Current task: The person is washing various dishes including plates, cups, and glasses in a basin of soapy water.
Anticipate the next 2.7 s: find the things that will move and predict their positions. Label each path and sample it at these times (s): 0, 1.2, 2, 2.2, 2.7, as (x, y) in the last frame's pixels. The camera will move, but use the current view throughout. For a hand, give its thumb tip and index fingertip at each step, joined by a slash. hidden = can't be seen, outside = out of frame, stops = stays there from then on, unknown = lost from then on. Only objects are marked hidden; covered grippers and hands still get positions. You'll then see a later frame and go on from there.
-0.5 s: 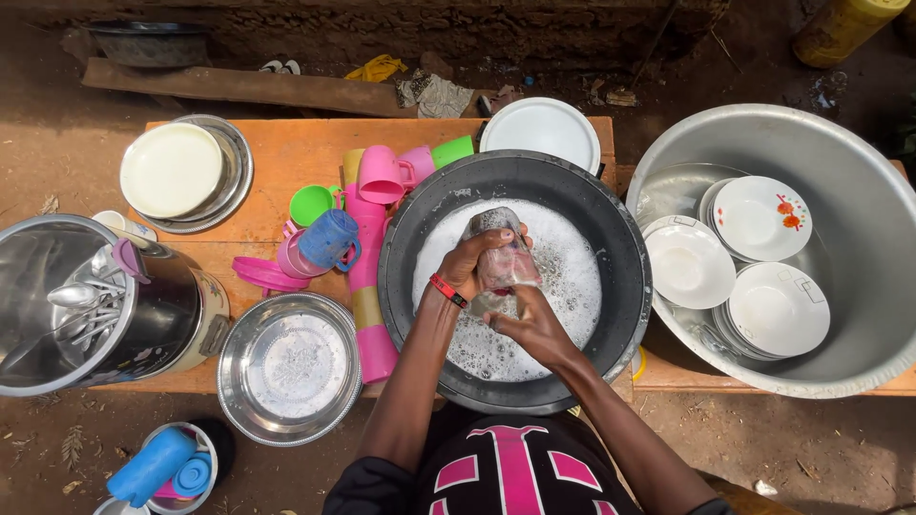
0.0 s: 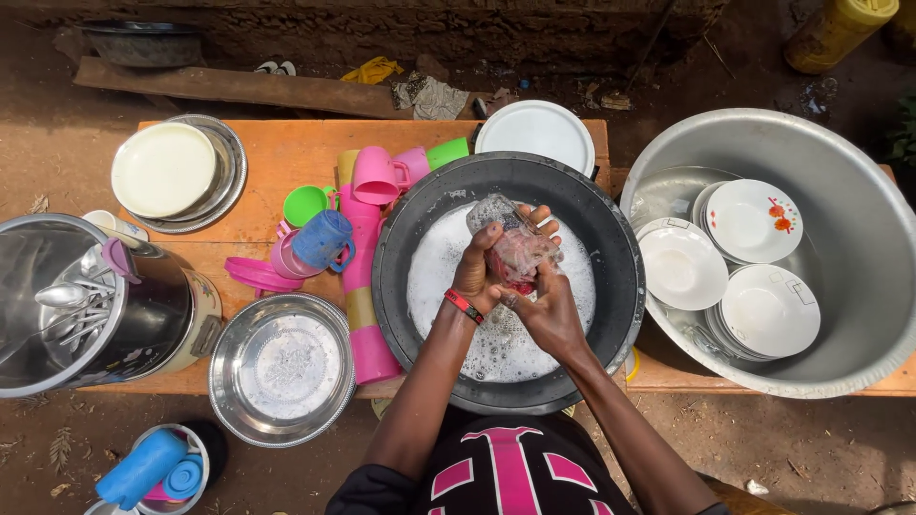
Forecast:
clear drinking glass: (501, 232) (481, 217) (469, 241) (473, 243) (479, 244)
pink and purple dishcloth: (522, 260) (550, 275) (528, 270) (528, 250) (506, 228)
left hand: (503, 227)/(529, 207) (486, 211)/(489, 191) (492, 229)/(471, 240) (494, 228)/(488, 235) (494, 225)/(499, 241)
right hand: (503, 287)/(509, 249) (567, 258)/(556, 249) (522, 265)/(536, 242) (530, 243)/(525, 243) (499, 237)/(510, 217)

